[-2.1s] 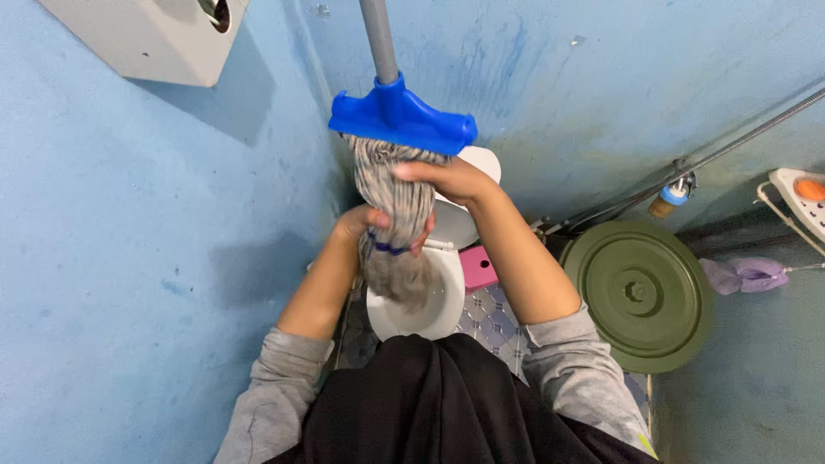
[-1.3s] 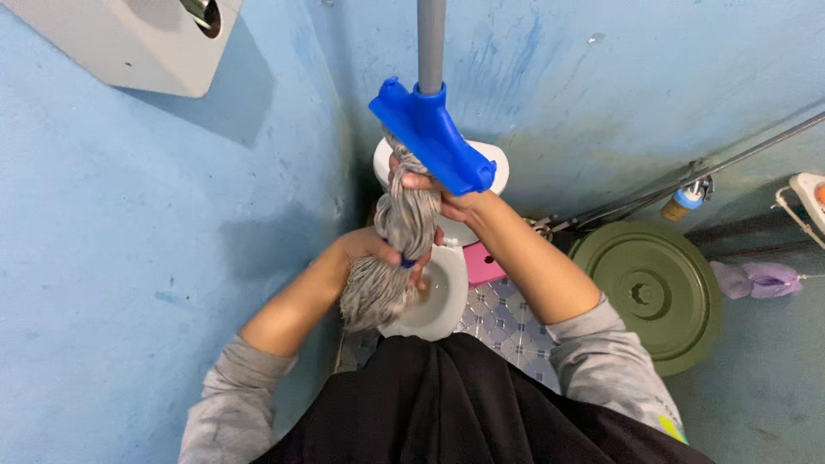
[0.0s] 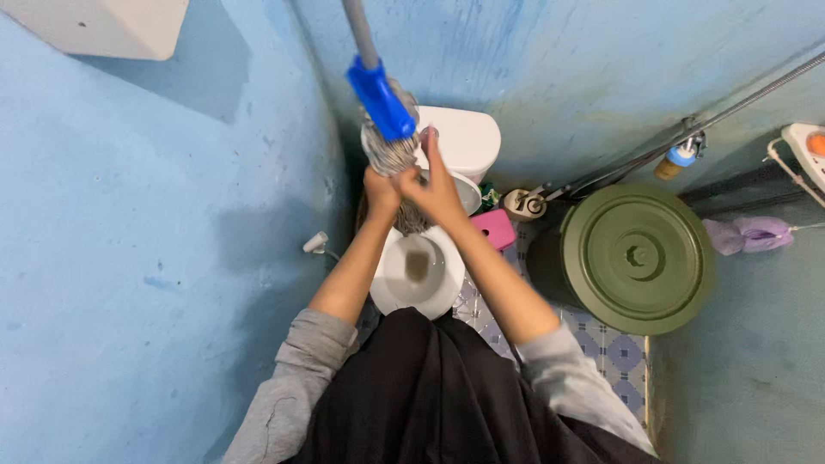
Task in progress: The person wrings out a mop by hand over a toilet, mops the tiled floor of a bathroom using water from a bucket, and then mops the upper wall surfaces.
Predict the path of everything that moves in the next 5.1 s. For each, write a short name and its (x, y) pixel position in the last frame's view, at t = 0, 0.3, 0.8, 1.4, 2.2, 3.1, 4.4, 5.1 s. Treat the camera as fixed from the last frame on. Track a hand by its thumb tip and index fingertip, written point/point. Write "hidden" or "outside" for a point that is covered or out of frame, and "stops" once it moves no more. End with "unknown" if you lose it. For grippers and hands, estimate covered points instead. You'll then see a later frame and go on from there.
string mop with blue clamp and grey handle: (380, 98) (374, 98) (403, 108) (386, 101) (397, 90) (375, 111) (411, 112) (420, 187)
left hand: (412, 168)/(406, 158) (423, 166)/(413, 150) (418, 197)/(409, 157) (386, 197)/(420, 184) (433, 218)/(435, 204) (418, 235)/(430, 231) (422, 235)/(417, 202) (408, 134)/(411, 137)
right hand: (397, 176)/(434, 121) (406, 196)/(439, 156) (410, 223)/(407, 195) (392, 213)/(396, 187) (394, 191)/(401, 162) (389, 203)/(387, 177) (404, 195)/(413, 175) (440, 247)/(445, 220)

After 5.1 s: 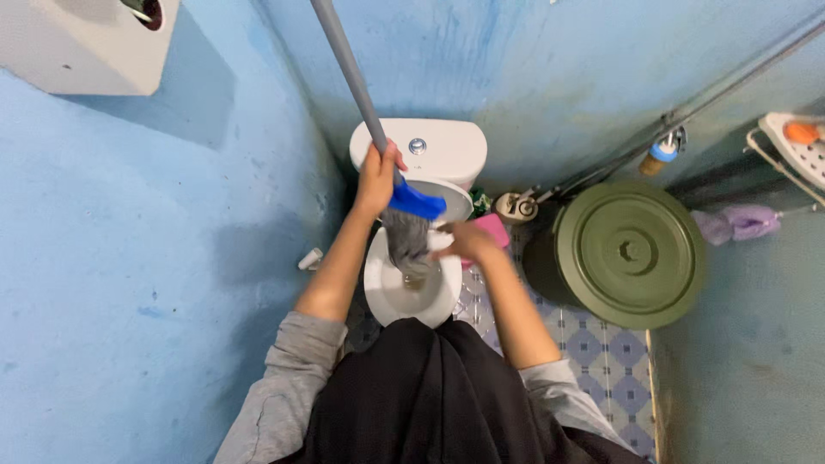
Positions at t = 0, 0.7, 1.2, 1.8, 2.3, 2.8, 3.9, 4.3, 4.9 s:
string mop with blue clamp and grey handle: (407, 197) (477, 325) (540, 396) (666, 463) (616, 422) (664, 395) (540, 340) (629, 370) (670, 376)
left hand: (392, 148)/(395, 150) (490, 283)/(495, 279) (624, 313)/(638, 283) (599, 391)/(594, 390) (543, 419)/(516, 418) (550, 435)/(547, 431) (456, 373)/(438, 382) (532, 386)/(522, 392) (565, 434)/(554, 432)
right hand: (432, 255)/(435, 228) (510, 206)/(515, 190) (542, 328)/(556, 323) (567, 378)/(581, 368) (514, 388)/(521, 383) (548, 394)/(552, 390) (432, 343)/(432, 340) (510, 370)/(511, 360) (551, 396)/(551, 384)

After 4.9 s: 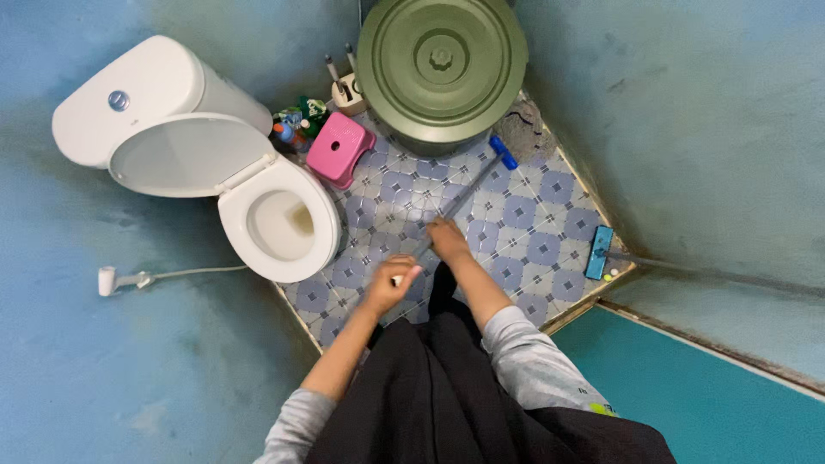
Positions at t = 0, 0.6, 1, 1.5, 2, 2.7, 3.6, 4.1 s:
string mop with blue clamp and grey handle: (501, 153) (406, 235) (425, 214) (489, 155) (478, 163) (412, 232) (528, 146) (497, 170)
left hand: (419, 271)/(413, 275) (271, 361)/(274, 378) (291, 345)/(296, 366) (379, 263)/(384, 274) (393, 274)/(388, 282) (276, 343)/(280, 361) (419, 234)/(418, 245) (366, 236)/(362, 257)
right hand: (434, 243)/(429, 232) (322, 318)/(324, 308) (342, 307)/(342, 298) (409, 242)/(405, 234) (419, 248)/(419, 238) (331, 307)/(337, 297) (443, 224)/(442, 214) (401, 237)/(404, 222)

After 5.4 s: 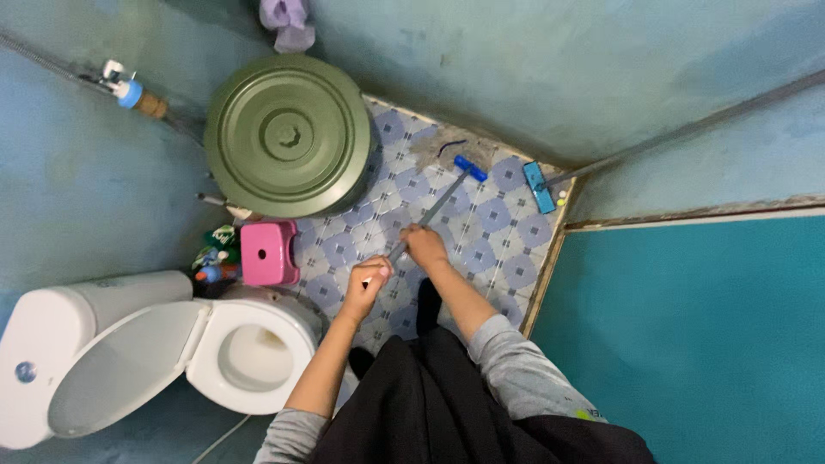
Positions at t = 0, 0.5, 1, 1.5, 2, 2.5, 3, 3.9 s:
string mop with blue clamp and grey handle: (469, 169) (462, 189) (397, 276) (432, 245) (499, 183) (455, 227) (385, 305) (546, 268)
left hand: (386, 270)/(378, 285) (357, 288)/(353, 309) (262, 356)/(252, 376) (302, 360)/(294, 374) (402, 275)/(391, 288) (334, 306)/(320, 323) (201, 359)/(210, 368) (420, 307)/(416, 319)
right hand: (408, 244)/(405, 238) (388, 265)/(387, 258) (316, 322)/(318, 314) (354, 312)/(354, 309) (422, 253)/(422, 248) (370, 284)/(374, 275) (294, 323)/(296, 313) (441, 299)/(443, 286)

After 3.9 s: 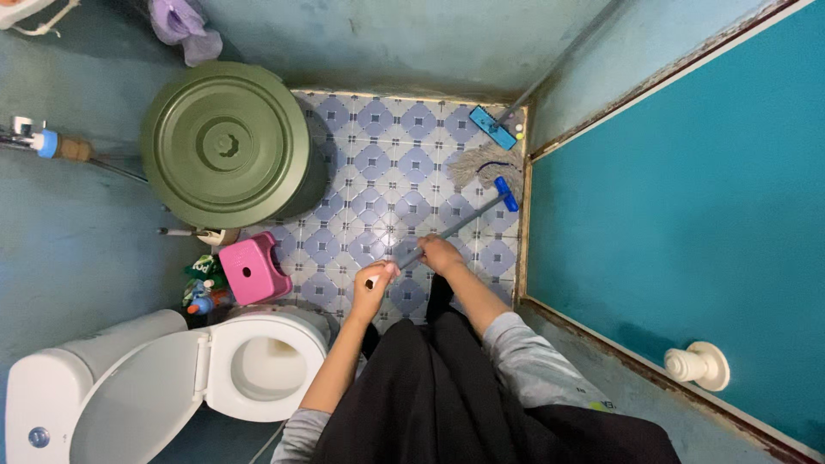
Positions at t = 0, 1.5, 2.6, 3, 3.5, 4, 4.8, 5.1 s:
string mop with blue clamp and grey handle: (505, 195) (497, 257) (304, 277) (400, 248) (472, 228) (346, 287) (302, 296) (298, 279)
left hand: (391, 267)/(393, 280) (346, 291)/(352, 303) (195, 416)/(178, 420) (281, 345)/(267, 348) (372, 300)/(362, 316) (283, 446)/outside outside (346, 441)/(362, 442)
right hand: (420, 258)/(418, 246) (394, 290)/(397, 279) (252, 338)/(254, 334) (333, 303)/(333, 294) (406, 283)/(402, 275) (329, 374)/(324, 367) (366, 386)/(363, 380) (367, 352)/(364, 348)

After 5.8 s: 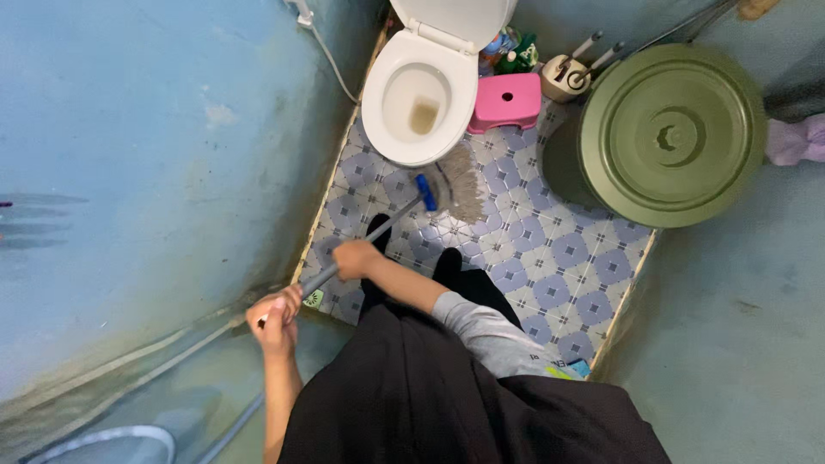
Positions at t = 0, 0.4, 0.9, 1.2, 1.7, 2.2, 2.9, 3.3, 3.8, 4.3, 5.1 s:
string mop with blue clamp and grey handle: (425, 193) (482, 167) (423, 211) (460, 204) (472, 214) (465, 254) (423, 331) (440, 346) (490, 259) (433, 394) (376, 255)
left hand: (280, 304)/(282, 323) (357, 267)/(356, 282) (326, 313)/(317, 331) (346, 310)/(342, 325) (365, 324)/(363, 344) (385, 409)/(389, 420) outside outside (529, 430)/(538, 440) outside (431, 383)/(441, 382)
right hand: (342, 274)/(345, 268) (394, 238)/(399, 236) (357, 276)/(356, 271) (389, 273)/(388, 266) (408, 284)/(405, 281) (421, 330)/(422, 323) (432, 404)/(427, 402) (463, 422)/(455, 421) (500, 342)/(499, 337) (489, 443)/(484, 438) (430, 329)/(412, 311)

